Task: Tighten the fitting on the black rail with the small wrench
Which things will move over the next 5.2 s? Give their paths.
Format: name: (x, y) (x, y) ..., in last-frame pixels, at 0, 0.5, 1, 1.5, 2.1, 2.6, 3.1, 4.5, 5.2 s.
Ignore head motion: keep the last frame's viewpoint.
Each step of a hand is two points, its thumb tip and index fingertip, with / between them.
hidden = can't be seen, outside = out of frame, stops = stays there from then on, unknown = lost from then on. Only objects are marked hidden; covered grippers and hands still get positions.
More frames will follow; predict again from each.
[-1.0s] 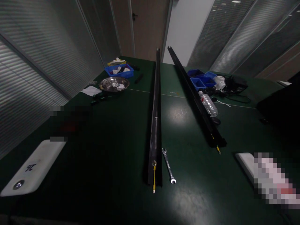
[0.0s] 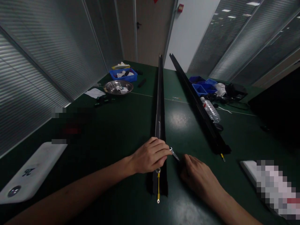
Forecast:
small silver wrench: (178, 159) (175, 148) (184, 149) (172, 161) (168, 157) (168, 157) (166, 160) (167, 163) (168, 159)
left hand: (166, 157)/(173, 155) (165, 152)/(172, 150) (164, 150)/(171, 148) (165, 165)/(166, 165) (163, 165)/(161, 167) (161, 165)/(161, 166) (160, 168)/(161, 167) (160, 168)/(162, 167) (162, 166)/(165, 167)
right hand: (190, 170)/(184, 168) (182, 156)/(176, 151) (194, 143)/(194, 137) (180, 152)/(178, 152) (171, 153)/(166, 159) (168, 156)/(166, 162) (167, 161)/(164, 168) (168, 164)/(164, 169) (167, 161)/(167, 167)

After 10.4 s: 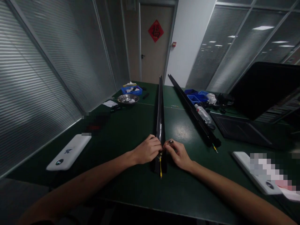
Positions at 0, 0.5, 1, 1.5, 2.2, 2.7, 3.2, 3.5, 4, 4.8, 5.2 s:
right hand: (167, 146)/(165, 150) (165, 150)/(162, 154) stops

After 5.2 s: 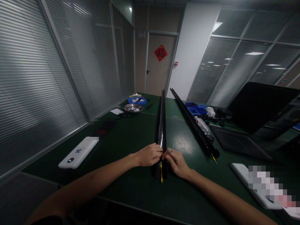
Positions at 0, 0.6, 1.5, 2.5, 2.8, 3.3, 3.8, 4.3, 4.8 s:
right hand: (166, 155)/(163, 160) (166, 155)/(162, 158) (177, 144)/(173, 139) (172, 153)/(169, 152) (173, 151)/(168, 148) stops

